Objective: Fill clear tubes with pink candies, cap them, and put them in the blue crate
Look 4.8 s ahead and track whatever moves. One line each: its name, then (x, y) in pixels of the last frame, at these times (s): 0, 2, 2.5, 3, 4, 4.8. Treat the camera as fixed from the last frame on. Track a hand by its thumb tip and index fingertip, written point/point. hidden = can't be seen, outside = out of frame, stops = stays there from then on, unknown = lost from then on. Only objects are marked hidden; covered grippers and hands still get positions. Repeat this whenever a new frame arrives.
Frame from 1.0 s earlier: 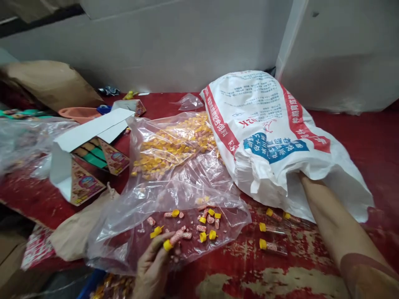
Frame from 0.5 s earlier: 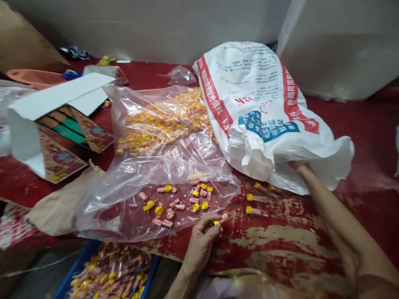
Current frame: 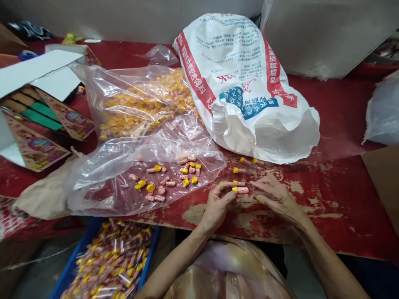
yellow-capped candy tube: (241, 190) (234, 186) stops
yellow-capped candy tube: hidden hidden hidden (185, 180) (240, 198) (253, 199)
right hand: (258, 194)/(250, 183) (265, 159)/(263, 154) unknown

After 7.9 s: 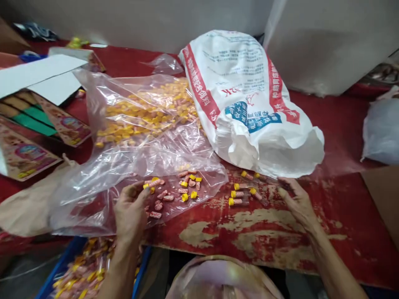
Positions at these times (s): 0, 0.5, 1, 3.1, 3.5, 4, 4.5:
yellow-capped candy tube: hidden (248, 252) (242, 238) (258, 223) stops
yellow-capped candy tube: hidden hidden hidden (162, 186) (201, 214) (235, 224) (251, 231)
right hand: (280, 188)/(277, 179) (247, 221)/(240, 211) (260, 225)/(253, 228) (274, 145)/(280, 138) (278, 157)/(278, 156) (283, 190)/(280, 183) (251, 226)/(250, 219)

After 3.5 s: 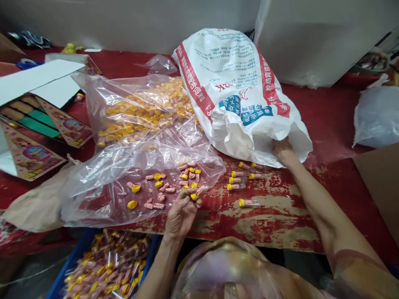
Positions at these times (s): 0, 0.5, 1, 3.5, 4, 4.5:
yellow-capped candy tube: (198, 193) (229, 199) (244, 204) (237, 204) stops
left hand: (193, 197)/(193, 191) (226, 202)/(222, 194) (239, 205)/(235, 198) unknown
right hand: (271, 147)/(271, 146) (274, 173)/(272, 167) (247, 207)/(245, 201) (274, 152)/(273, 150) unknown

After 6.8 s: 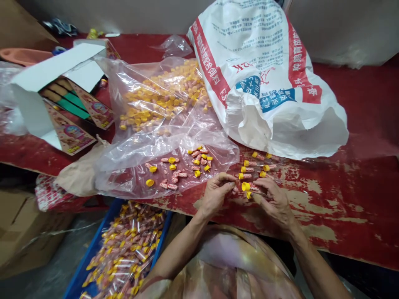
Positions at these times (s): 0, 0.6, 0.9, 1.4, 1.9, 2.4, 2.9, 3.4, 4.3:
yellow-capped candy tube: (268, 176) (268, 176) (268, 176) (268, 176) (268, 176) (268, 176) (268, 176) (268, 176) (276, 185)
yellow-capped candy tube: (251, 188) (243, 197) (244, 197) (246, 196) (263, 196) (278, 197) (288, 201) (278, 185) (263, 181)
yellow-capped candy tube: hidden hidden (181, 168) (216, 177) (246, 187) (261, 194) (259, 191) (258, 192) (257, 194)
left hand: (237, 183)/(236, 181) (189, 170)/(187, 164) (181, 170)/(180, 162) (211, 178)/(210, 171) (240, 187)/(240, 182) (255, 191)/(262, 185) (256, 196)/(258, 192) (246, 187)/(250, 183) (260, 186)/(257, 182)
right hand: (256, 193)/(252, 183) (218, 172)/(214, 164) (214, 174)/(211, 167) (236, 181)/(232, 178) (248, 193)/(244, 184) (275, 197)/(276, 196) (287, 200)/(290, 202) (279, 191)/(278, 184) (264, 185)/(262, 181)

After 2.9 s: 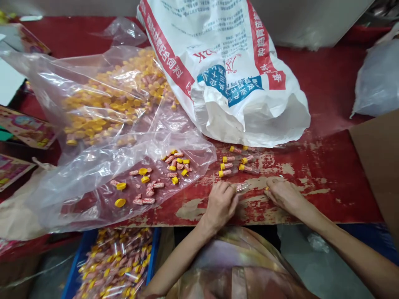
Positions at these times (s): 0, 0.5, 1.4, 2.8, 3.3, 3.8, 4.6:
yellow-capped candy tube: (248, 169) (248, 169) (254, 180) hidden hidden hidden hidden
yellow-capped candy tube: (268, 190) (257, 178) (242, 177) hidden hidden hidden hidden
left hand: (238, 194)/(239, 189) (227, 186)/(231, 181) (239, 184)/(236, 180) (121, 268)/(109, 278) outside outside (215, 194)/(220, 185)
right hand: (267, 189)/(271, 190) (259, 184)/(257, 176) (243, 181)/(243, 176) unknown

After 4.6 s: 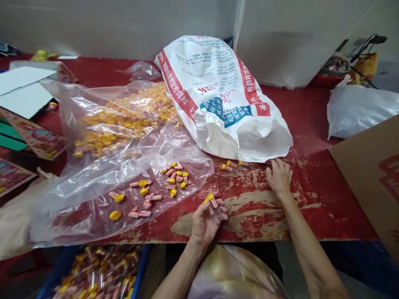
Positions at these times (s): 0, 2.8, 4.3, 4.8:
left hand: (212, 203)/(217, 196) (77, 257)/(66, 265) (224, 209)/(225, 213) (225, 203)/(229, 205)
right hand: (267, 168)/(267, 163) (227, 175)/(231, 162) unknown

